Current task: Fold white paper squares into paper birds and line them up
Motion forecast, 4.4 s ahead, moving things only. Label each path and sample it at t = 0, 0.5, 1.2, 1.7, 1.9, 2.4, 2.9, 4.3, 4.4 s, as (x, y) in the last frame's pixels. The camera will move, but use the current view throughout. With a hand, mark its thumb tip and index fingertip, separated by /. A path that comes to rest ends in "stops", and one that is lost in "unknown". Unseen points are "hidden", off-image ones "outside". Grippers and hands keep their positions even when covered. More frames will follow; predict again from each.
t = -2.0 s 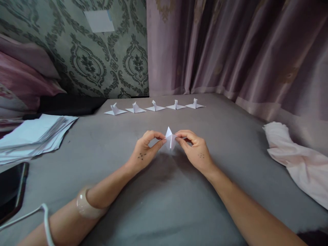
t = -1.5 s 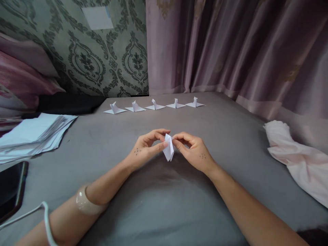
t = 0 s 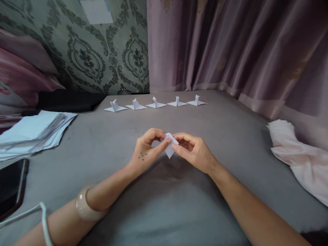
folded white paper: (170, 145) (171, 134) (172, 142) (173, 146) (170, 144) (168, 146) (166, 140) (174, 141) (173, 140)
left hand: (171, 141)/(166, 142) (168, 141)/(168, 139) (172, 142)/(167, 132) (171, 140)/(169, 147) (169, 138)/(166, 145) (170, 141)/(167, 145) (168, 139)/(165, 142) (172, 143)/(173, 147) (170, 138)/(171, 147)
right hand: (173, 146)/(170, 143) (174, 141)/(173, 138) (173, 140)/(180, 133) (175, 137)/(175, 142) (171, 141)/(169, 149) (169, 150)/(169, 156) (174, 145)/(173, 147) (176, 137)/(173, 141) (175, 138)/(174, 146)

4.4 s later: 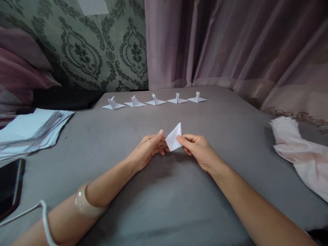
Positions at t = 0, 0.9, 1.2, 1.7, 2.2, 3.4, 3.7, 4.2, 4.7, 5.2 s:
folded white paper: (174, 139) (164, 145) (164, 145) (164, 145) (164, 142) (163, 142) (163, 142) (163, 142) (164, 141) (164, 145)
left hand: (170, 137)/(172, 146) (156, 148)/(161, 144) (161, 147)/(161, 143) (158, 143)/(160, 144) (157, 140)/(158, 142) (158, 141)/(157, 143) (158, 139)/(160, 138) (158, 140)/(164, 140) (152, 138)/(156, 136) (159, 141)/(159, 142)
right hand: (176, 137)/(174, 145) (176, 146)/(167, 142) (172, 147)/(167, 141) (170, 144)/(167, 142) (170, 138)/(169, 142) (168, 138)/(170, 141) (169, 138)/(170, 140) (171, 136)/(169, 135) (168, 141)/(168, 137) (167, 141)/(168, 142)

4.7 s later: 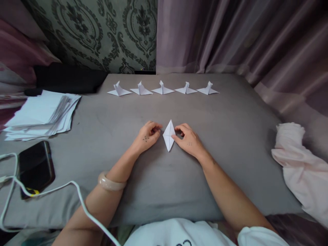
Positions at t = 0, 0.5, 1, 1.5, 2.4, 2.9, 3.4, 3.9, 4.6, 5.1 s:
folded white paper: (170, 135) (169, 138) (169, 139) (169, 136) (170, 136) (169, 136) (169, 137) (165, 128) (169, 136) (170, 137)
left hand: (159, 131)/(162, 129) (166, 135)/(165, 135) (165, 134)/(166, 135) (166, 132)/(165, 134) (165, 142)/(170, 139) (163, 142)/(166, 143) (174, 143)/(169, 135) (168, 128)/(166, 129) (163, 134)/(167, 135) (163, 140)/(167, 136)
right hand: (173, 136)/(174, 131) (173, 135)/(173, 137) (173, 135)/(173, 137) (173, 135)/(175, 138) (173, 134)/(176, 134) (173, 135)/(176, 133) (179, 137)/(170, 134) (170, 129)/(170, 128) (173, 132)/(170, 132) (177, 139)/(173, 134)

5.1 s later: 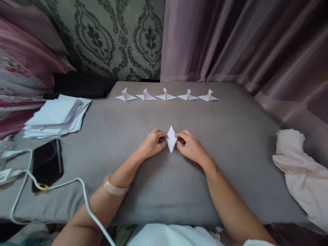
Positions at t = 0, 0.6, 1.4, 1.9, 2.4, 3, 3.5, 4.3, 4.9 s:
folded white paper: (171, 139) (171, 140) (172, 139) (171, 139) (171, 139) (171, 139) (170, 127) (174, 131) (173, 139)
left hand: (165, 142)/(169, 139) (165, 137)/(167, 138) (166, 136)/(166, 139) (167, 136)/(169, 136) (165, 145)/(170, 144) (169, 139)/(167, 137) (167, 132)/(165, 131) (170, 134)/(168, 130) (174, 141)/(171, 140)
right hand: (178, 142)/(174, 137) (177, 137)/(176, 139) (176, 136)/(176, 139) (175, 137)/(177, 139) (178, 138)/(176, 139) (176, 141)/(176, 138) (179, 133)/(179, 129) (180, 133)/(177, 133) (175, 137)/(171, 136)

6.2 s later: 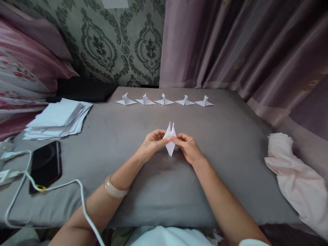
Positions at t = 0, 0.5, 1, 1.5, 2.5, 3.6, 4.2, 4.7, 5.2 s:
folded white paper: (171, 139) (169, 139) (167, 138) (171, 141) (171, 146) (168, 144) stops
left hand: (172, 139)/(170, 136) (168, 135)/(167, 140) (169, 136)/(167, 136) (173, 141)/(174, 139) (174, 141)/(173, 144) (164, 140)/(164, 136) (164, 146)/(166, 145) (164, 142)/(164, 145) (165, 142)/(163, 144)
right hand: (172, 137)/(172, 139) (169, 138)/(171, 140) (170, 137)/(168, 137) (175, 135)/(175, 136) (174, 136)/(173, 136) (172, 141)/(171, 140) (175, 147)/(171, 144) (174, 142)/(172, 144) (173, 141)/(173, 144)

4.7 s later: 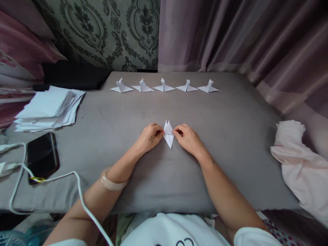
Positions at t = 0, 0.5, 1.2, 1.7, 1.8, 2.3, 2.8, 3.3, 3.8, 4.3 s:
left hand: (164, 132)/(164, 135) (165, 132)/(163, 134) (164, 132)/(163, 134) (166, 134)/(170, 135) (165, 135)/(170, 137) (162, 138)/(167, 139) (159, 139)/(163, 142) (165, 133)/(165, 134) (171, 136)/(169, 132) (164, 129)/(165, 127)
right hand: (174, 132)/(173, 134) (174, 131)/(174, 134) (173, 131)/(174, 134) (173, 131)/(175, 133) (174, 131)/(175, 133) (172, 132)/(174, 132) (174, 132)/(173, 132) (178, 133)/(173, 132) (177, 129)/(174, 126) (174, 127)/(173, 121)

